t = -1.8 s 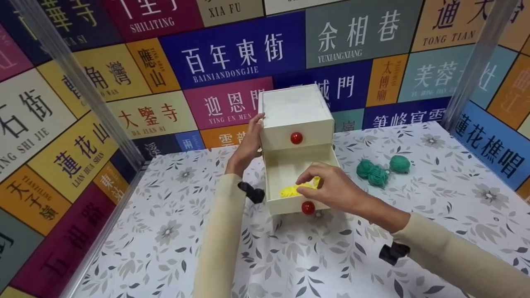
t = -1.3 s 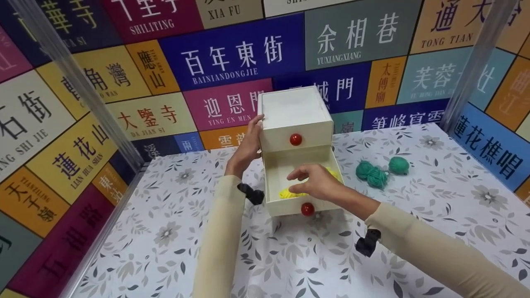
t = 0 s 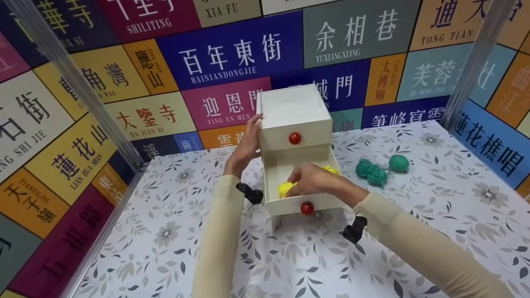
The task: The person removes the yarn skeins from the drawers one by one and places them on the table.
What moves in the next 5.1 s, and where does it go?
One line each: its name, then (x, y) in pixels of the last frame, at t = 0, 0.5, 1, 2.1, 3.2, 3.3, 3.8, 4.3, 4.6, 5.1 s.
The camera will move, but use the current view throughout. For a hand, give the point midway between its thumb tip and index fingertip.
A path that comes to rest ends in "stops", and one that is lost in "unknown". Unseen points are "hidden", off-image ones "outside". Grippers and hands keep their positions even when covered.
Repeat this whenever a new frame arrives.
long yellow yarn skein: (291, 190) (301, 176) (330, 159) (386, 181) (386, 195) stops
round yellow yarn ball: (330, 172) (330, 172) (330, 172) (330, 172) (330, 172) (330, 172) (330, 172) (330, 172) (330, 172) (321, 181)
right hand: (292, 187) (298, 165) (328, 144) (387, 164) (380, 170) (377, 167) (354, 157) (327, 159) (321, 171) (322, 180)

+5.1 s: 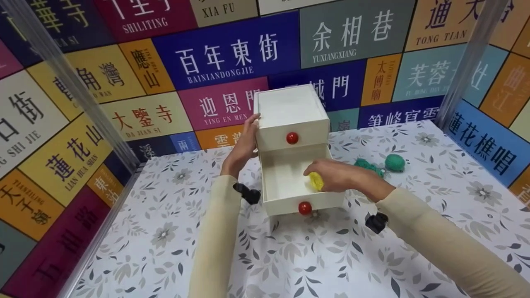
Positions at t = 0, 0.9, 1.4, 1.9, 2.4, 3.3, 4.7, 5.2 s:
round yellow yarn ball: (319, 180) (315, 172) (321, 160) (347, 154) (389, 157) (410, 180) (408, 190) (408, 190)
right hand: (319, 179) (313, 169) (322, 155) (352, 147) (392, 152) (412, 174) (385, 161) (355, 176)

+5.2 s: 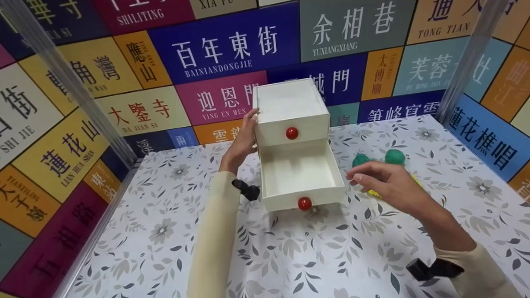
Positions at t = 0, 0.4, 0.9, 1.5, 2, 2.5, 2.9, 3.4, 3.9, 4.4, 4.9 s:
white drawer with red knob: (300, 177) (300, 177) (300, 177) (300, 177) (299, 174) (299, 169) (298, 165) (297, 162) (294, 157) (293, 155) (294, 153)
right hand: (356, 172) (330, 192) (317, 203) (305, 202) (302, 198) (303, 188) (301, 181) (300, 173) (296, 163) (295, 156) (295, 154)

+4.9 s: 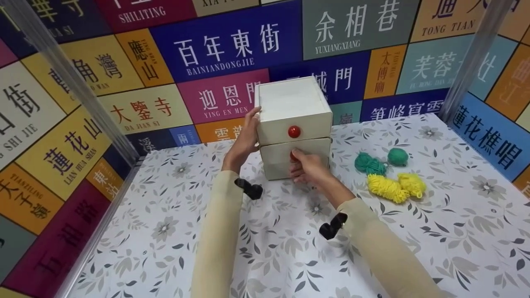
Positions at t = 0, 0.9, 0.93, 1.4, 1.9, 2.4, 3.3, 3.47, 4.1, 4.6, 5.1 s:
white drawer with red knob: (287, 171) (287, 171) (287, 171) (287, 171) (287, 171) (295, 170) (296, 172) (296, 172) (297, 177) (298, 183) (301, 190)
right hand: (297, 153) (298, 152) (298, 152) (304, 167) (299, 168) (299, 168) (299, 174) (299, 176) (300, 187) (300, 197) (304, 211)

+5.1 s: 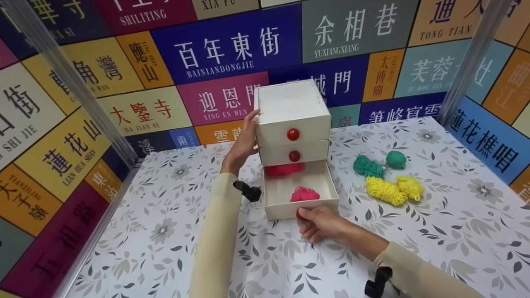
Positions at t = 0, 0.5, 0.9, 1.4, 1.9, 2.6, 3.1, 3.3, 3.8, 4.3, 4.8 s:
round pink yarn ball: (305, 196) (305, 196) (305, 196) (305, 196) (305, 196) (305, 196) (306, 214) (305, 214) (306, 206) (320, 197) (343, 193)
white drawer with red knob: (300, 192) (301, 198) (302, 200) stops
right hand: (303, 213) (307, 227) (308, 233) (309, 238) (313, 238) (308, 209) (309, 211) (310, 211) (308, 203) (318, 191) (340, 188)

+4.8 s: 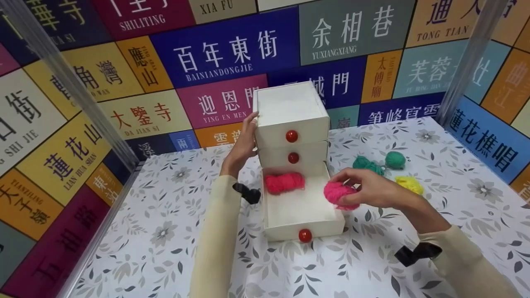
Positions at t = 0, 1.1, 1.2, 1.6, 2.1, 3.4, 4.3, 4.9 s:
round pink yarn ball: (340, 195) (390, 210) (392, 211) (395, 218) stops
right hand: (339, 190) (386, 202) (389, 204) (394, 210) (389, 199) (325, 171) (299, 177) (296, 175)

